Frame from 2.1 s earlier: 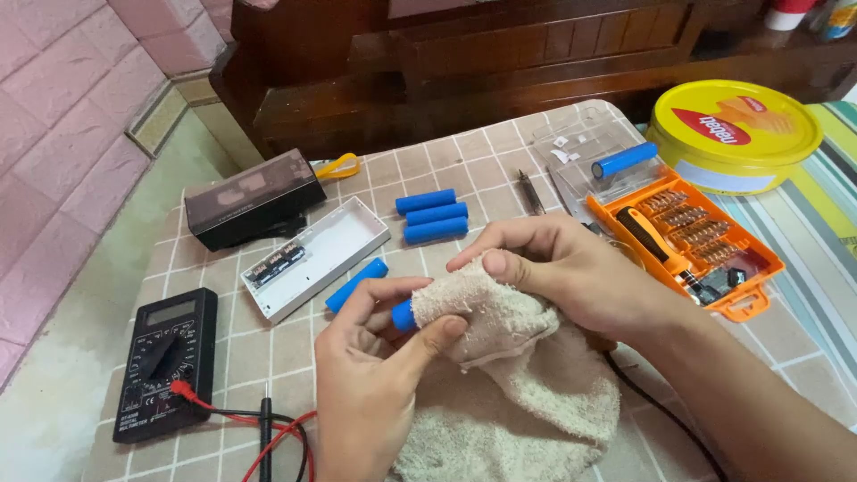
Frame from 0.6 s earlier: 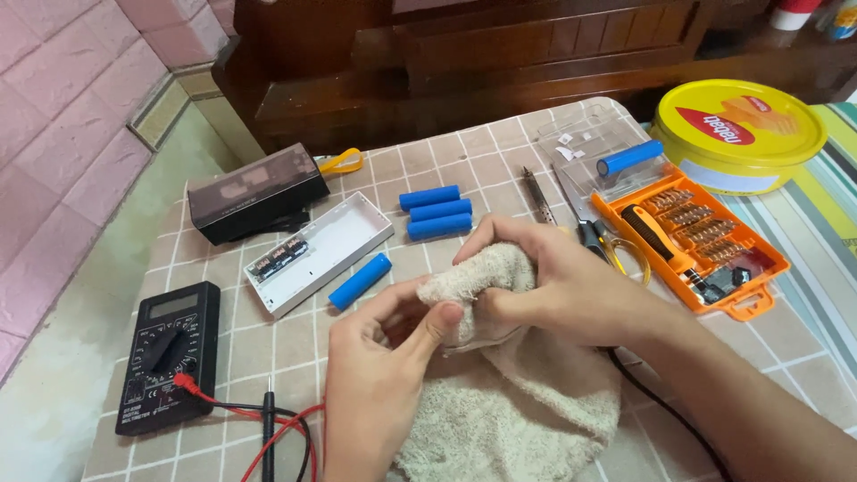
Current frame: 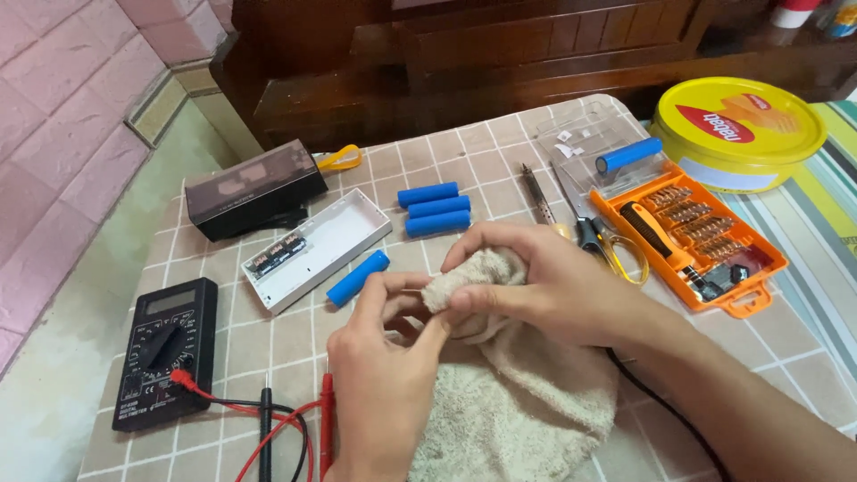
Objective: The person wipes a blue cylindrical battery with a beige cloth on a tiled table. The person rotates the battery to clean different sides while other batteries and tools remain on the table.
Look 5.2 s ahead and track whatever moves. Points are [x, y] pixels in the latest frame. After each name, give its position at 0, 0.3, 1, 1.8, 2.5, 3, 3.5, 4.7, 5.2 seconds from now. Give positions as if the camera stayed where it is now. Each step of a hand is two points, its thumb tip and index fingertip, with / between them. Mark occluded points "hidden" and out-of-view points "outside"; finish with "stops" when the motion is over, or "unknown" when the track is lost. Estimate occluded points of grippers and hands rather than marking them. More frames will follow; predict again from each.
blue cylindrical battery: hidden [423, 283] [439, 288] [433, 298] [429, 307] [415, 282] hidden [418, 280] [436, 281]
left hand: [460, 305]/[433, 286] [459, 300]/[431, 262] [453, 300]/[444, 270] [427, 296]/[442, 312] [406, 292]/[435, 330] [393, 284]/[400, 285] [437, 292]/[443, 331] [426, 302]/[415, 272] [429, 302]/[433, 258]
right hand: [450, 299]/[447, 275] [465, 273]/[461, 270] [472, 289]/[462, 270] [477, 281]/[477, 279] [488, 302]/[448, 286] [479, 291]/[447, 275] [471, 319]/[444, 282] [466, 270]/[437, 262] [477, 291]/[448, 259]

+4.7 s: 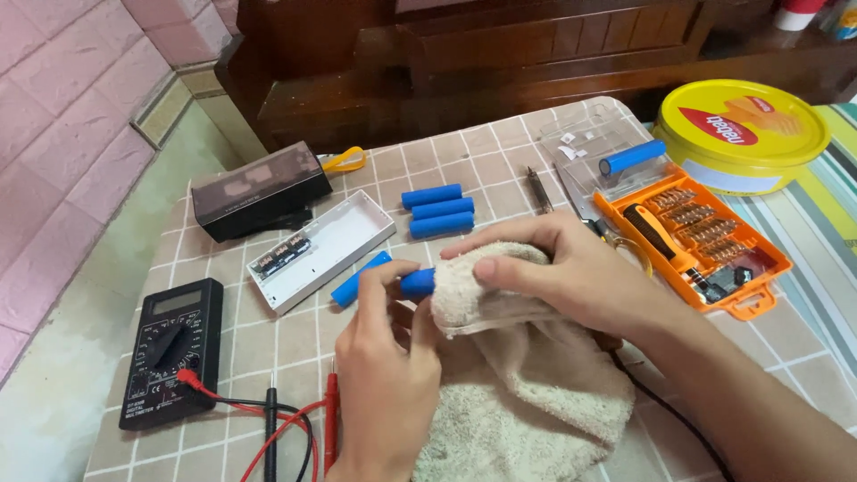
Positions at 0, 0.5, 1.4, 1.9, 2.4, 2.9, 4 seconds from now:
blue cylindrical battery: [423, 281] [441, 283] hidden hidden hidden hidden hidden
left hand: [431, 303]/[421, 274] [435, 304]/[439, 260] [444, 301]/[434, 276] [452, 304]/[444, 316] [433, 290]/[416, 275] [461, 319]/[457, 277] [447, 294]/[435, 350]
right hand: [472, 271]/[442, 263] [482, 293]/[453, 261] [463, 282]/[453, 275] [481, 290]/[474, 280] [485, 280]/[461, 269] [462, 313]/[448, 274] [456, 308]/[458, 295]

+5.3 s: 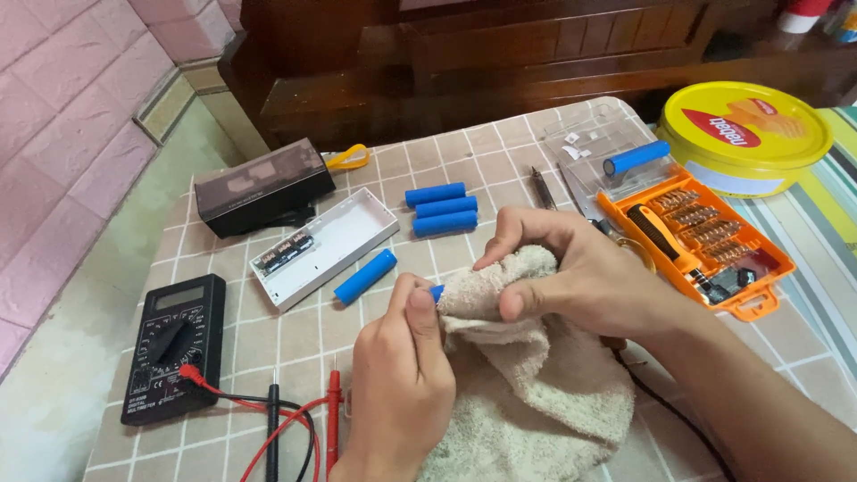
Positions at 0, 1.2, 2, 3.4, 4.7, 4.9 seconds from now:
blue cylindrical battery: [438, 293] [429, 279] [409, 286] [409, 277] hidden hidden
left hand: [421, 290]/[442, 322] [407, 272]/[447, 303] [415, 287]/[415, 263] [421, 280]/[434, 249] [441, 313]/[432, 236] [446, 303]/[438, 254]
right hand: [499, 307]/[491, 277] [481, 309]/[475, 278] [485, 239]/[441, 233] [484, 298]/[431, 257] [466, 302]/[438, 266] [466, 296]/[449, 265]

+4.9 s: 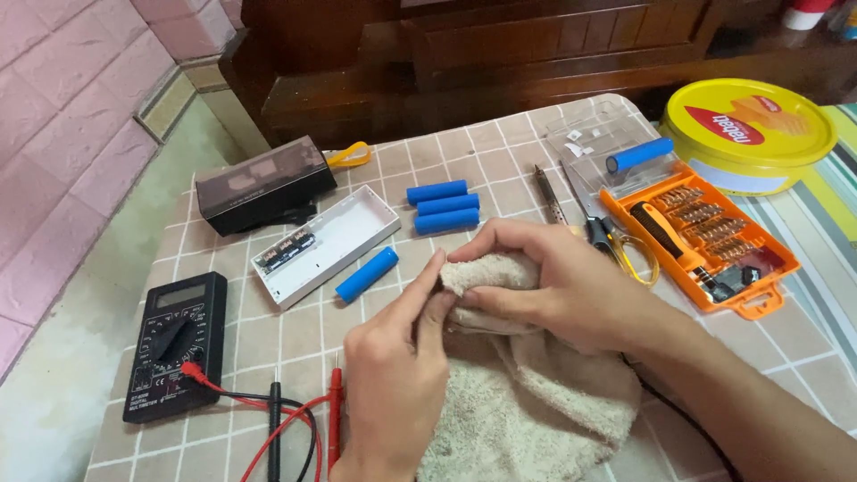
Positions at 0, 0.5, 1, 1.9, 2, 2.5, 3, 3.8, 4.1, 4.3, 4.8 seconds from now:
blue cylindrical battery: hidden [469, 295] [472, 301] [391, 303] [358, 297] [338, 315] [420, 292] [422, 288] [441, 289] [435, 287] [445, 291]
beige cloth: [532, 372] [538, 375] [539, 373] [510, 379] [509, 375] [510, 362] [517, 359] [521, 371] [527, 370] stops
left hand: [447, 301]/[439, 252] [479, 312]/[473, 278] [476, 314]/[473, 282] [368, 315]/[359, 288] [334, 312]/[317, 293] [323, 329]/[311, 326] [411, 309]/[405, 294] [430, 297]/[430, 285] [450, 303]/[443, 288] [435, 296]/[442, 296] [455, 298]/[450, 305]
right hand: [468, 294]/[450, 262] [495, 281]/[495, 281] [488, 301]/[490, 285] [463, 320]/[438, 291] [468, 291]/[454, 277] [478, 252]/[466, 247] [476, 254]/[440, 248] [464, 310]/[441, 277] [465, 313]/[454, 270] [464, 314]/[444, 287] [475, 319]/[457, 280]

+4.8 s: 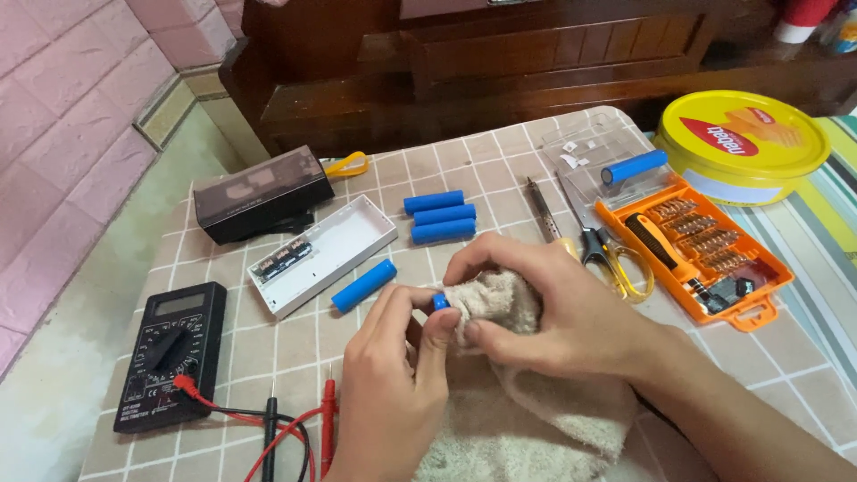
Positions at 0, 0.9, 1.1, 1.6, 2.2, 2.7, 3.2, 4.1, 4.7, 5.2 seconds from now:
blue cylindrical battery: [441, 301] [434, 300] [437, 302] [445, 309] [429, 299] [427, 295] [425, 292] [409, 292] [410, 289] [420, 297]
left hand: [450, 309]/[446, 315] [437, 304]/[438, 324] [439, 308]/[442, 329] [436, 305]/[444, 332] [419, 302]/[426, 322] [434, 303]/[441, 336] [439, 301]/[431, 317] [393, 283]/[426, 316] [410, 287]/[429, 294] [415, 293]/[444, 316]
right hand: [470, 330]/[453, 290] [451, 323]/[459, 302] [454, 322]/[467, 300] [455, 336]/[461, 302] [448, 328]/[461, 281] [455, 331]/[442, 300] [461, 300]/[455, 285] [465, 329]/[432, 298] [467, 284]/[437, 270] [461, 340]/[448, 300]

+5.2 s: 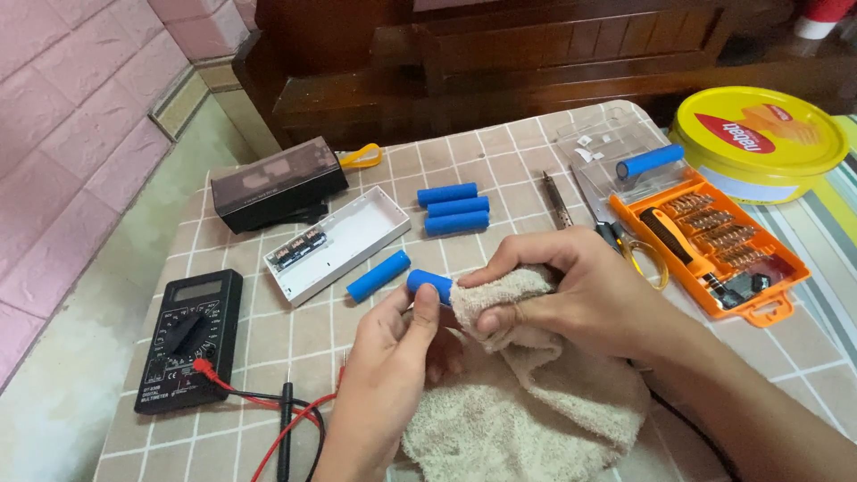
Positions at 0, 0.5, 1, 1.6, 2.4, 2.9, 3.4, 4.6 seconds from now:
blue cylindrical battery: [437, 287] [435, 285] [437, 287] [453, 288] [453, 289] [452, 288] [459, 289] [432, 300]
beige cloth: [530, 380] [532, 363] [532, 376] [533, 381] [536, 383] [538, 382] [541, 381] [532, 398]
left hand: [431, 283]/[459, 307] [419, 276]/[452, 256] [439, 289]/[442, 260] [470, 296]/[460, 285] [469, 303]/[461, 265] [458, 301]/[457, 285] [476, 300]/[463, 282] [410, 287]/[432, 320]
right hand: [477, 329]/[464, 290] [502, 229]/[469, 237] [468, 298]/[444, 251] [474, 321]/[481, 289] [495, 322]/[460, 280] [476, 301]/[463, 282] [488, 315]/[471, 285] [478, 341]/[442, 281]

